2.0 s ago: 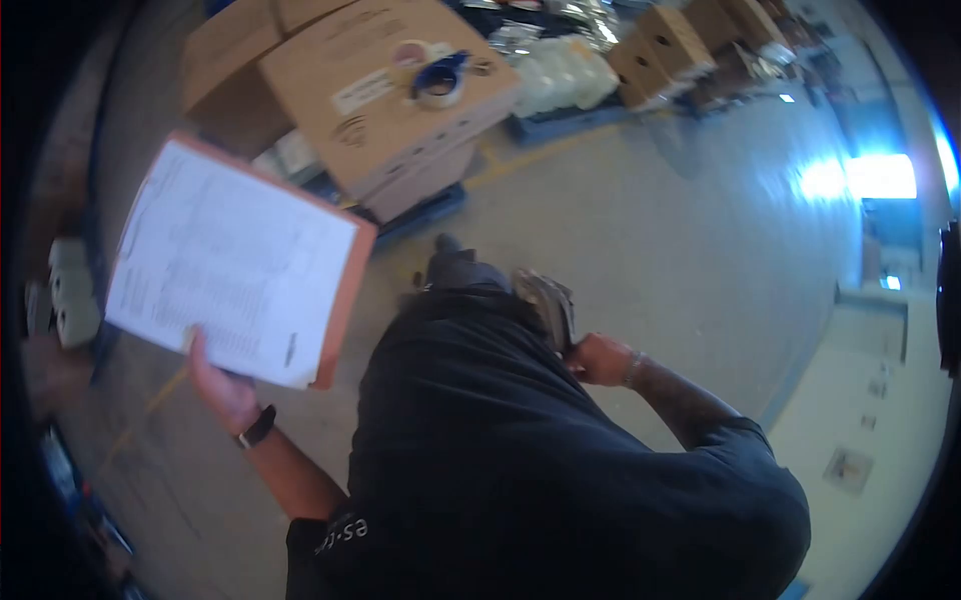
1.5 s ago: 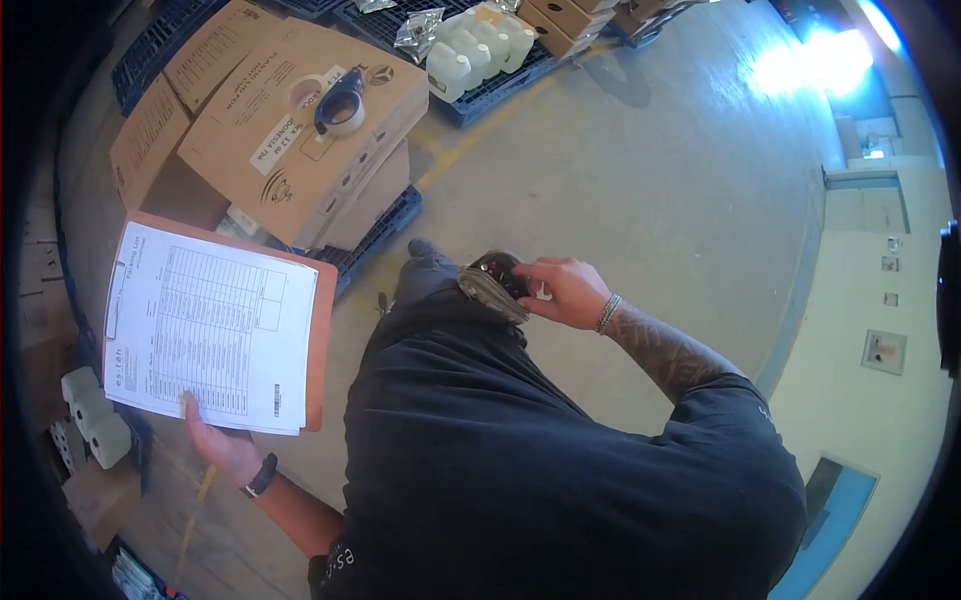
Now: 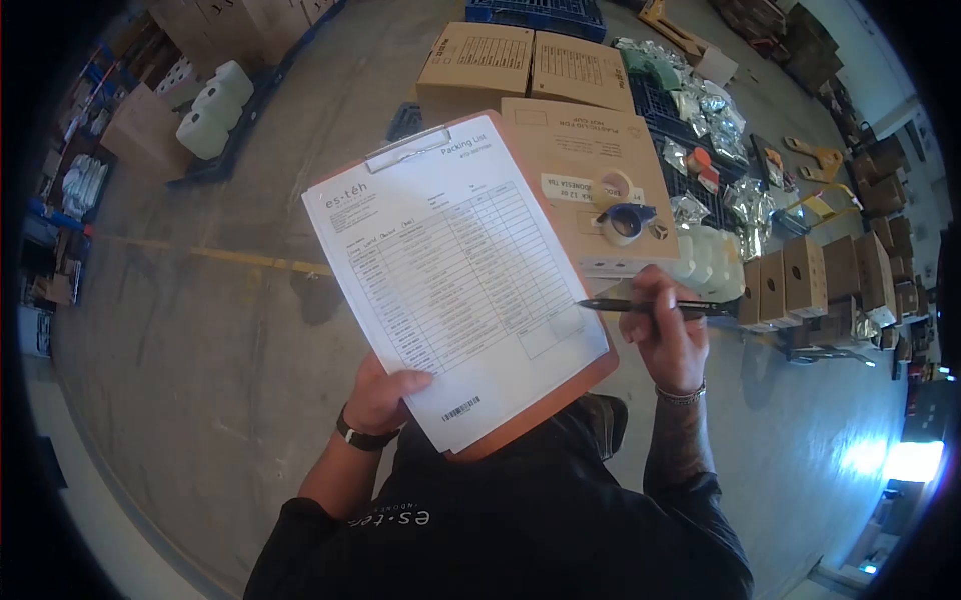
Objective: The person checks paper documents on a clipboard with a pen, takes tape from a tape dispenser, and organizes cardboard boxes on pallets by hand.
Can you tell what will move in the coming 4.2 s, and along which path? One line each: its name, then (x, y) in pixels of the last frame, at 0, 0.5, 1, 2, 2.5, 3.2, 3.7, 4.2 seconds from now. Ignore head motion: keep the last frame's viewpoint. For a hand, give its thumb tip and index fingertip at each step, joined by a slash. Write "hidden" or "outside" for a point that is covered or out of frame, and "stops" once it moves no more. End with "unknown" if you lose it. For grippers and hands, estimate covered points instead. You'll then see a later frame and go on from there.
orange clipboard with packing list papers: (458, 285) (463, 280) (455, 285) (448, 281) (434, 276) (388, 261) (369, 265) (374, 259)
black pen: (649, 307) (640, 311) (654, 350) (638, 352) (663, 352) (571, 519) (596, 401) (576, 450)
left hand: (418, 375)/(431, 323) (436, 385)/(448, 335) (439, 401)/(446, 350) (431, 412)/(438, 350) (411, 402)/(417, 340) (344, 376)/(345, 334) (336, 365)/(343, 322) (337, 348)/(346, 312)
right hand: (668, 287)/(635, 279) (649, 302)/(625, 295) (601, 330)/(607, 351) (573, 329)/(605, 352) (601, 307)/(615, 336) outside/(520, 561) (537, 435)/(513, 412) (554, 474)/(533, 471)

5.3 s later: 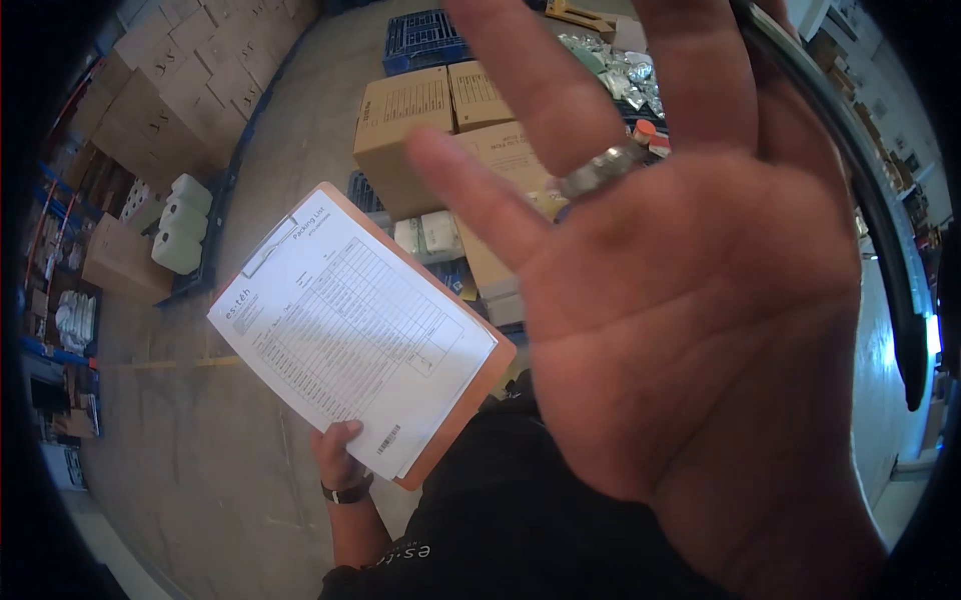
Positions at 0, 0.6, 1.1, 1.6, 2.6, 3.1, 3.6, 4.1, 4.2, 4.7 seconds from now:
orange clipboard with packing list papers: (357, 333) (346, 339) (355, 347) (364, 345) (356, 359) (377, 332) (370, 350) (389, 332) stops
black pen: (863, 195) (472, 392) (471, 350) (539, 185) (427, 31) (469, 298) (495, 307) (522, 323) stops
left hand: (347, 428)/(346, 385) (347, 407)/(348, 371) (364, 406)/(370, 366) (368, 416)/(373, 372) (368, 423)/(368, 378) (339, 410)/(359, 379) (308, 451)/(334, 388) (359, 405)/(359, 376) (356, 404)/(356, 375) (353, 396)/(353, 367)
right hand: (571, 474)/(572, 152) (422, 445)/(412, 353) (430, 369)/(427, 330) (472, 200)/(465, 201) (343, 92)/(347, 95) (407, 339)/(401, 329) (465, 314)/(460, 311) (485, 328)/(479, 321) stops

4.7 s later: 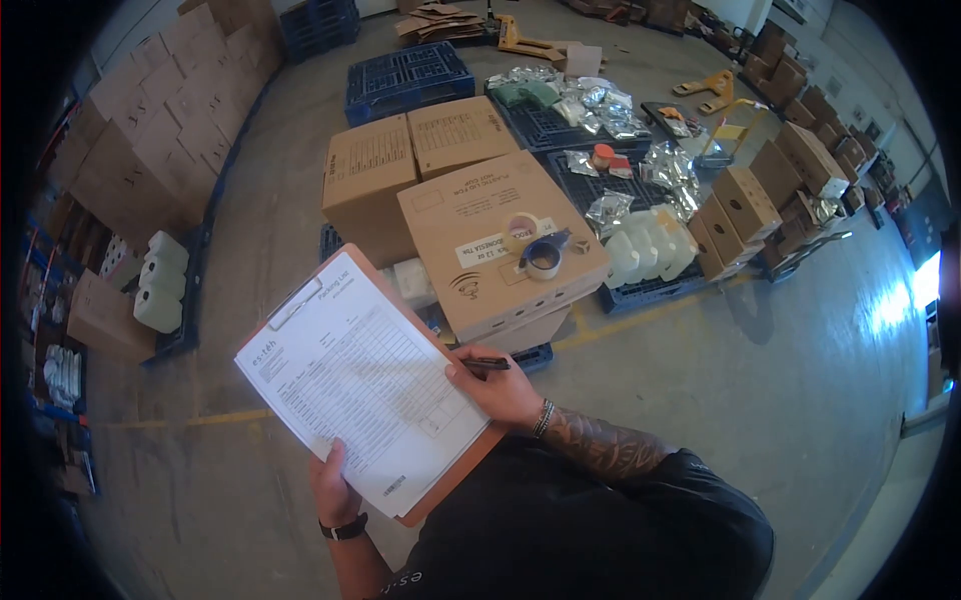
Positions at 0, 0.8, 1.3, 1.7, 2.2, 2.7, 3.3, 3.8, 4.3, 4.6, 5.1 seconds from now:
orange clipboard with packing list papers: (368, 382) (349, 388) (235, 442) (180, 416) (149, 306) (170, 210) (229, 118) (286, 80) (336, 42) (351, 39) (361, 36)
black pen: (480, 363) (433, 348) (277, 400) (215, 386) (177, 289) (189, 211) (248, 123) (314, 59) (387, 29) (425, 14) (461, 12)
left hand: (337, 445)/(334, 418) (337, 450)/(328, 431) (236, 487)/(232, 473) (177, 451)/(177, 441) (138, 332)/(143, 325) (156, 229)/(162, 224) (216, 127)/(221, 125) (277, 83)/(281, 84) (329, 44)/(330, 46) (345, 38)/(344, 42) (355, 34)/(353, 38)
right hand: (451, 373)/(448, 366) (412, 361)/(410, 359) (265, 413)/(269, 408) (203, 395)/(209, 393) (168, 293)/(174, 293) (183, 210)/(189, 209) (246, 120)/(250, 120) (312, 59)/(315, 58) (385, 28)/(387, 29) (421, 13)/(423, 14) (458, 11)/(459, 12)

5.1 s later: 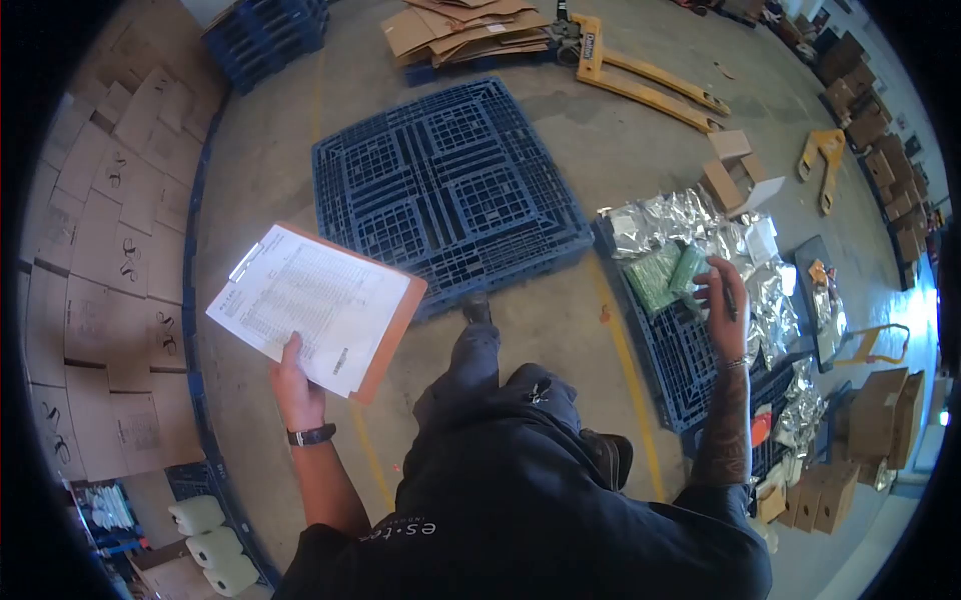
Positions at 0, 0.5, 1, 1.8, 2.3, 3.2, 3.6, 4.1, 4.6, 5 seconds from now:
orange clipboard with packing list papers: (315, 310) (353, 377) (370, 387) (369, 398) (354, 415) (290, 336) (283, 319) (262, 300) (199, 301) (193, 303)
black pen: (728, 295) (746, 288) (484, 294) hidden hidden hidden (440, 311) (356, 363) (258, 415) (259, 406)
blue plastic pallet: (443, 187) (443, 187) (443, 187) (436, 212) (436, 215) (428, 211) (404, 218) (128, 308) stops
left hand: (296, 338)/(293, 323) (337, 408)/(327, 389) (356, 409)/(351, 401) (357, 414)/(355, 416) (346, 437)/(343, 436) (271, 352)/(276, 347) (269, 327)/(276, 325) (244, 307)/(251, 298) (177, 302)/(186, 293) (174, 304)/(181, 297)
right hand: (713, 272)/(707, 260) (734, 268)/(730, 254) (482, 297)/(478, 287) (466, 274)/(461, 265) (465, 278)/(461, 269) (453, 300)/(449, 292) (443, 318)/(445, 306) (350, 360)/(358, 365) (252, 405)/(260, 411) (253, 398)/(263, 403)

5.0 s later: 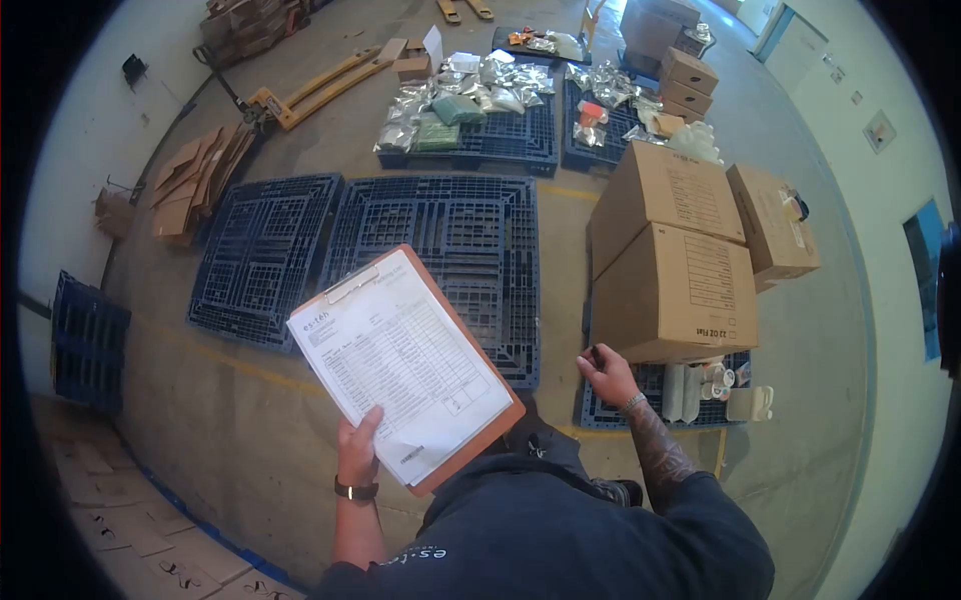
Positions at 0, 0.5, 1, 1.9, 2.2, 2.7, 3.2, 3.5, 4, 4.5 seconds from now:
orange clipboard with packing list papers: (405, 367) (413, 345) (441, 342) (459, 310) (446, 311) (576, 272) (665, 178) stops
black pen: (595, 357) (607, 336) (595, 384) (621, 373) (596, 361) (638, 306) (688, 205) (752, 274) (756, 292) (705, 275)
cardboard box marked 22 OZ Flat: (676, 289) (676, 289) (676, 289) (676, 289) (676, 289) (676, 289) (676, 289) (676, 289) (680, 304) (601, 285)
right hand: (583, 358)/(592, 358) (586, 335)/(581, 335) (550, 391)/(538, 363) (578, 383)/(570, 348) (561, 385)/(547, 365) (628, 297)/(621, 301) (687, 197)/(675, 205) (746, 264)/(740, 278) (747, 289)/(748, 303) (693, 268)/(696, 286)

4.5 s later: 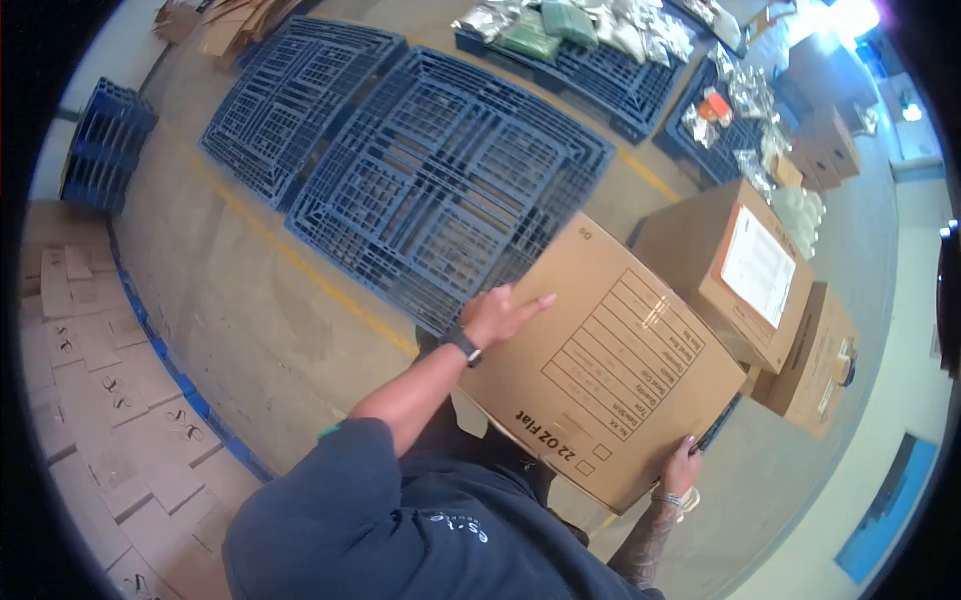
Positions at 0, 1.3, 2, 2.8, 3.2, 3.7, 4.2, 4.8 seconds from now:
black pen: (695, 447) outside (550, 36) (750, 244) (746, 246) (779, 105) (778, 19) hidden
cardboard box marked 22 OZ Flat: (601, 360) (377, 13) (389, 20) outside stops
left hand: (548, 302)/(524, 298) (341, 46)/(333, 52) (344, 70)/(335, 86) (553, 21)/(546, 26) (606, 3)/(595, 8) (670, 9)/(661, 12) (748, 24)/(739, 25) (772, 49)/(759, 47)
right hand: (691, 435)/(681, 442) outside (443, 74)/(454, 84) (748, 254)/(746, 254) (741, 252)/(742, 255) (796, 85)/(808, 101) (781, 26)/(778, 22) (844, 258)/(840, 267)

